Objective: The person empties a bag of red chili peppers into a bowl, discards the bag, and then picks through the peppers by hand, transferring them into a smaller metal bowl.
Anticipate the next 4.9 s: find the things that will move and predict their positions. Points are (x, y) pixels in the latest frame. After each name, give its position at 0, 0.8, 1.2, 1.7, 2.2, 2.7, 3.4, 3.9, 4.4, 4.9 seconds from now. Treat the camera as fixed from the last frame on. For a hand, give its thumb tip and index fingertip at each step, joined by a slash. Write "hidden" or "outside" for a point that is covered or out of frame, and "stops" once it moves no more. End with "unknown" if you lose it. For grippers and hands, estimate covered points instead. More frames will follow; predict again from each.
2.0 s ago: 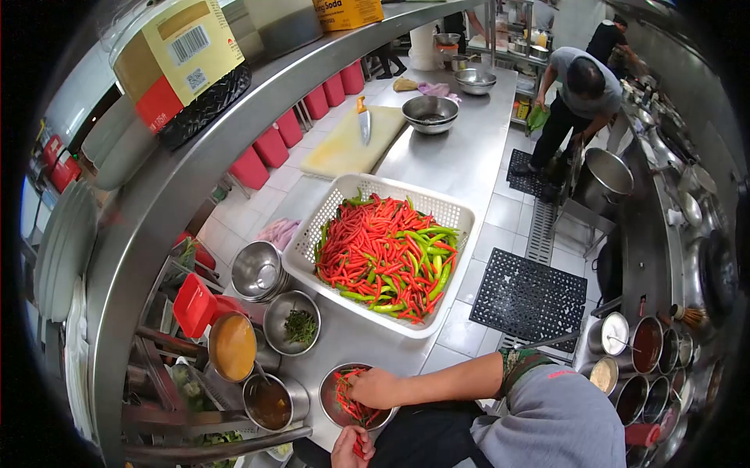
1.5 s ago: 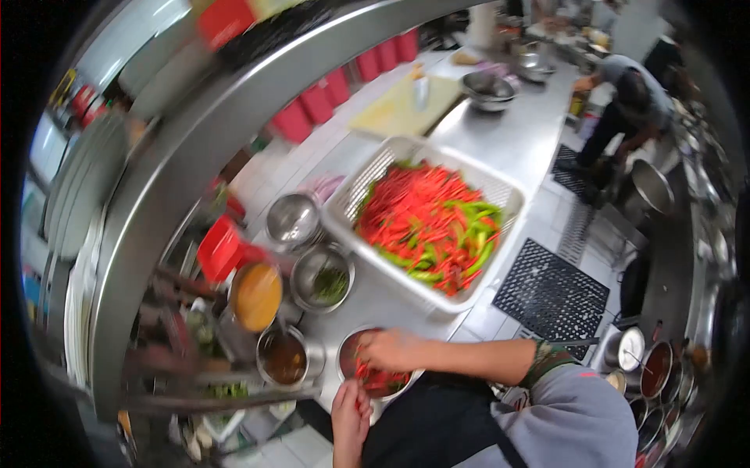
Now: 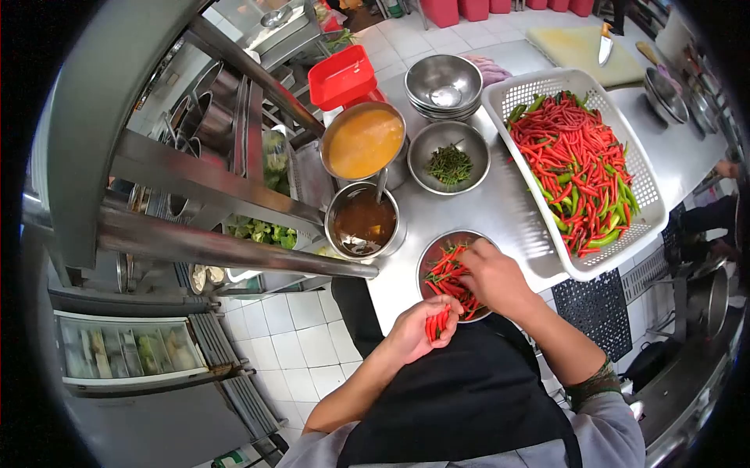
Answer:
handful of red chili peppers: (436, 325) (436, 320) (433, 319) (427, 321) (422, 316) (432, 316) (410, 320) (460, 268) hidden hidden
left hand: (440, 296)/(452, 314) (429, 286)/(450, 300) (437, 286)/(440, 312) (427, 291)/(444, 304) (431, 286)/(436, 294) (436, 290)/(438, 309) (407, 299)/(426, 305) (447, 236)/(475, 244) (422, 257)/(430, 246) (427, 311)/(429, 300)
right hand: (468, 276)/(465, 261) (451, 300)/(463, 297) (448, 289)/(461, 290) (475, 272)/(473, 259) (455, 281)/(459, 275) (449, 293)/(459, 288) (510, 231)/(508, 228) (477, 287)/(477, 272) (509, 290)/(508, 284) (472, 283)/(474, 282)

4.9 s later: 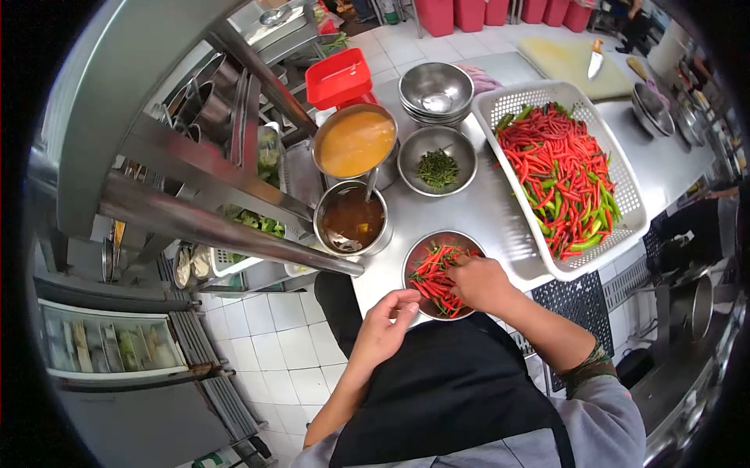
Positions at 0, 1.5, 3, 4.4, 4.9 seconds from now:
left hand: (413, 306)/(416, 296) (413, 295)/(416, 293) (426, 288)/(429, 309) (423, 276)/(446, 297) (431, 281)/(432, 311)
right hand: (457, 280)/(459, 280) (454, 289)/(455, 284) (442, 302)/(451, 302) (439, 303)/(434, 300) (439, 284)/(453, 287)

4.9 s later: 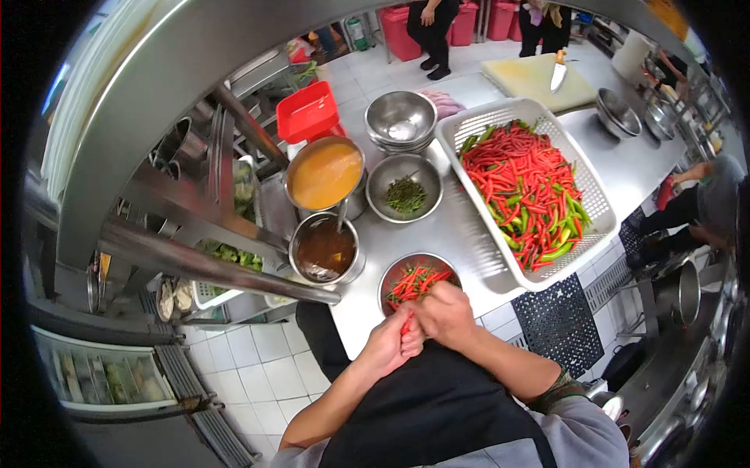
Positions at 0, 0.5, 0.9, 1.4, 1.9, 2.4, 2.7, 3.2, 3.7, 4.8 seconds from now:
handful of red chili peppers: (405, 328) (398, 348) (388, 333) (410, 325) (399, 333) (393, 337) (401, 328) (411, 334) (401, 347) (391, 351)
left hand: (404, 303)/(407, 331) (399, 329)/(406, 336) (388, 309)/(397, 317) (409, 299)/(414, 325) (400, 307)/(411, 321) (396, 309)/(404, 320) (398, 302)/(413, 310) (412, 311)/(421, 324) (410, 321)/(426, 338) (391, 327)/(401, 338)
right hand: (411, 306)/(424, 307) (424, 286)/(416, 280) (423, 289)/(423, 286) (413, 299)/(426, 299) (414, 300)/(406, 287) (410, 295)/(406, 290) (416, 308)/(411, 305) (421, 302)/(418, 301) (417, 323)/(420, 323) (436, 283)/(432, 275)

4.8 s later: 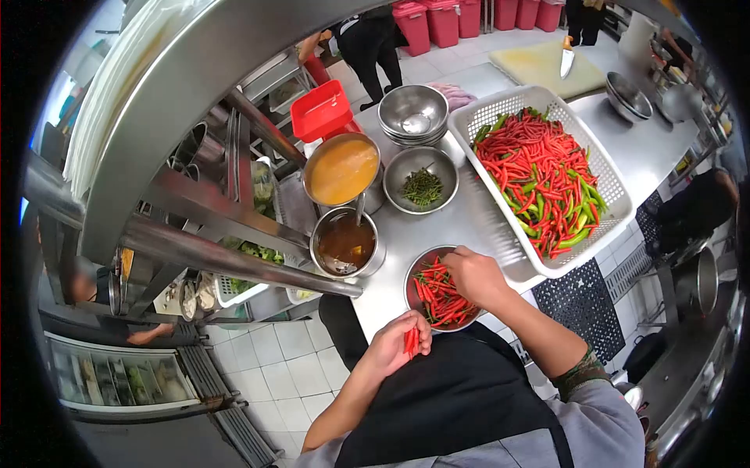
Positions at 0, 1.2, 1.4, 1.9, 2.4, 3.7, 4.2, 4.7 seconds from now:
handful of red chili peppers: (411, 340) (422, 325) (420, 324) (419, 330) (415, 330) (418, 331) (414, 340) (414, 328)
left hand: (411, 316)/(421, 327) (431, 303)/(439, 315) (429, 300)/(431, 313) (419, 308)/(430, 318) (421, 308)/(426, 317) (419, 299)/(430, 317) (421, 309)/(423, 324) (415, 301)/(423, 316)
right hand: (455, 272)/(450, 264) (441, 303)/(441, 304) (438, 298)/(443, 299) (449, 283)/(444, 273) (442, 288)/(438, 279) (451, 284)/(446, 267) (440, 294)/(439, 290) (448, 264)/(451, 264)

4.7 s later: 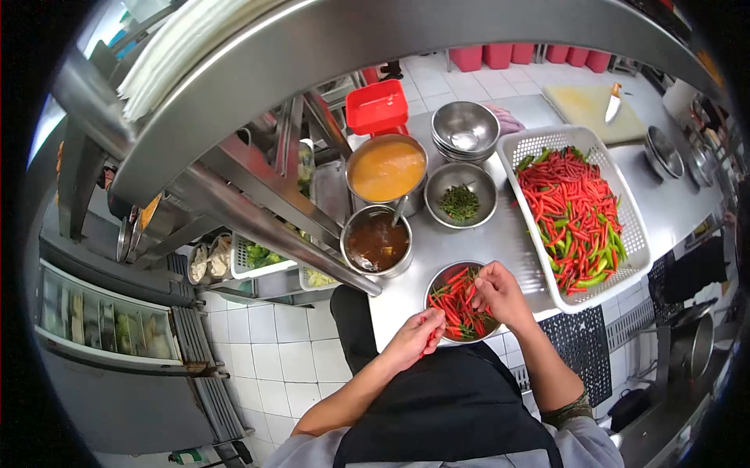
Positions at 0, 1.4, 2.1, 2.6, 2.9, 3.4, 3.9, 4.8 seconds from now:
left hand: (438, 311)/(442, 327) (446, 319)/(457, 334) (443, 316)/(445, 323) (455, 328)/(456, 334) (447, 318)/(450, 320) (447, 321)/(450, 330) (435, 308)/(444, 315) (433, 312)/(439, 329)
right hand: (477, 281)/(479, 282) (470, 318)/(467, 309) (470, 310)/(471, 302) (466, 336)/(467, 330) (456, 323)/(466, 324) (454, 291)/(451, 285) (466, 296)/(469, 295) (485, 234)/(491, 227)

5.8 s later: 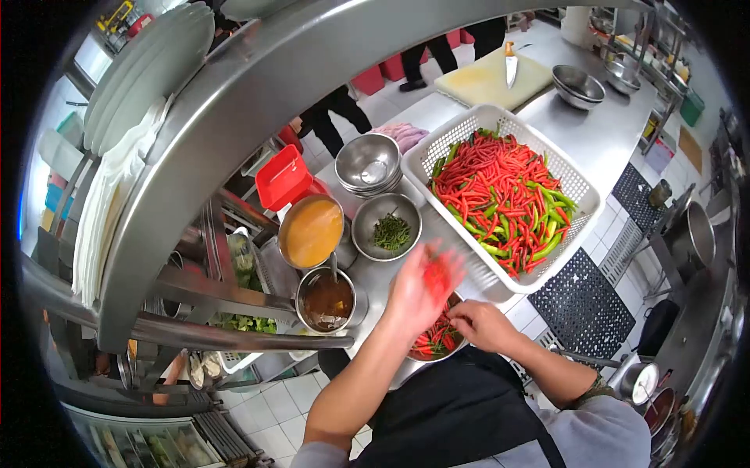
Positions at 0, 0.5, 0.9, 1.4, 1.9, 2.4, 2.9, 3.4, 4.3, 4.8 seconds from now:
handful of red chili peppers: hidden hidden hidden (419, 340) (412, 357) (412, 357) (413, 356) (427, 381) (402, 369) (392, 356)
left hand: (418, 246)/(441, 243) (388, 296)/(397, 287) (393, 342)/(399, 334) (421, 345)/(425, 338) (418, 355)/(424, 353) (413, 351)/(417, 351) (406, 338)/(419, 338) (424, 358)/(433, 373) (397, 355)/(408, 359) (391, 337)/(397, 334)
right hand: (455, 322)/(453, 316) (457, 324)/(454, 320) (424, 317)/(419, 311) (415, 333)/(423, 331) (423, 316)/(417, 308) (419, 321)/(414, 314) (419, 346)/(420, 339) (424, 355)/(427, 355) (399, 325)/(401, 319) (416, 316)/(422, 319)

